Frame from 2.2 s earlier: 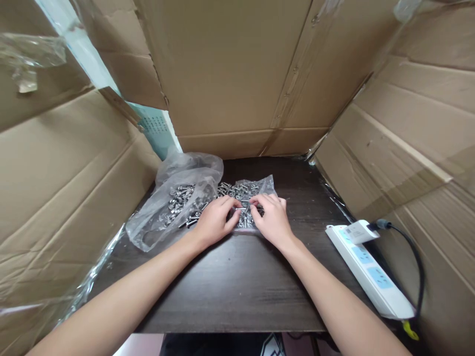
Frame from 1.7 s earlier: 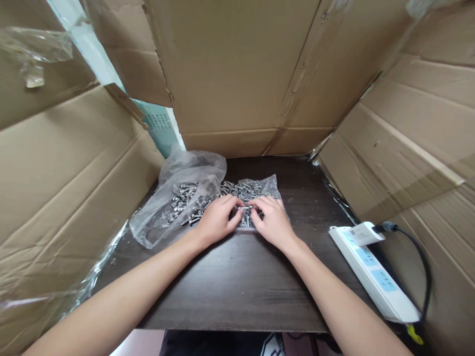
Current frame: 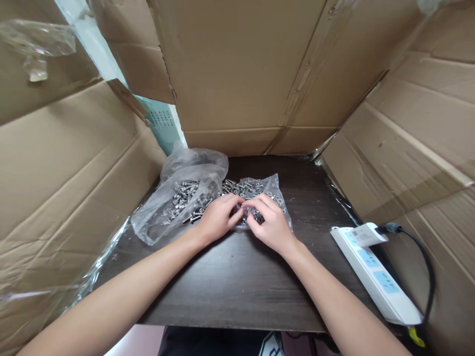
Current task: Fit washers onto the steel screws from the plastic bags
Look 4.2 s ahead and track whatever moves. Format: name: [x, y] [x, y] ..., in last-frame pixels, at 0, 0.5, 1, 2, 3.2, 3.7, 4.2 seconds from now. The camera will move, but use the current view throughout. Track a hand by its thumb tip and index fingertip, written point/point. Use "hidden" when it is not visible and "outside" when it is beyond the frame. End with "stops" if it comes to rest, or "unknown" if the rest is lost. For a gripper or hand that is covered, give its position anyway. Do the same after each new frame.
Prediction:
right hand: [252, 211]/[242, 209] [260, 205]/[251, 201] [260, 208]/[251, 201] [260, 206]/[260, 190] [256, 213]/[251, 200] [251, 220]/[245, 220] [245, 219]/[242, 219]

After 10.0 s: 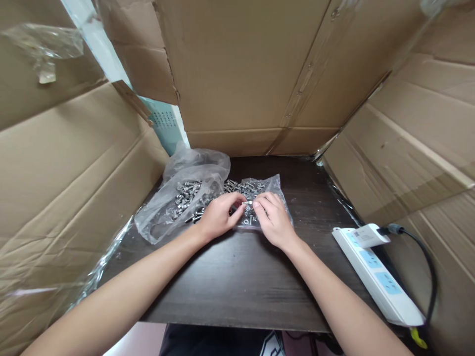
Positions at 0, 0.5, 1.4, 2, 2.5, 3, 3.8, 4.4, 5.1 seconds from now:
right hand: [255, 202]/[251, 209] [252, 207]/[250, 206] [254, 203]/[251, 211] [251, 207]/[252, 192] [253, 204]/[247, 203] [249, 208]/[247, 198] [254, 205]/[248, 198] [253, 206]/[249, 199] [254, 208]/[249, 191]

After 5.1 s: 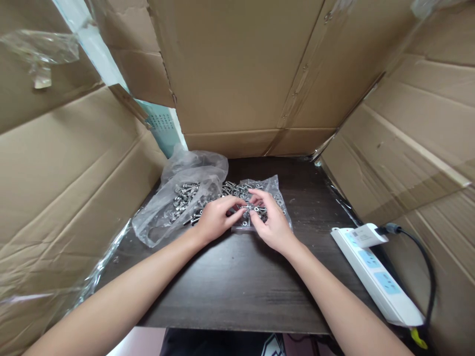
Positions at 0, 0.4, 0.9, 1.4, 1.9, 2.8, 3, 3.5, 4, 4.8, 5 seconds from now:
right hand: [252, 210]/[247, 192] [252, 207]/[246, 199] [252, 207]/[247, 201] [257, 207]/[251, 194] [257, 207]/[247, 197] [258, 201]/[247, 200] [257, 200]/[247, 195] [251, 208]/[246, 192] [249, 209]/[243, 201] [250, 209]/[249, 194] [252, 206]/[247, 197]

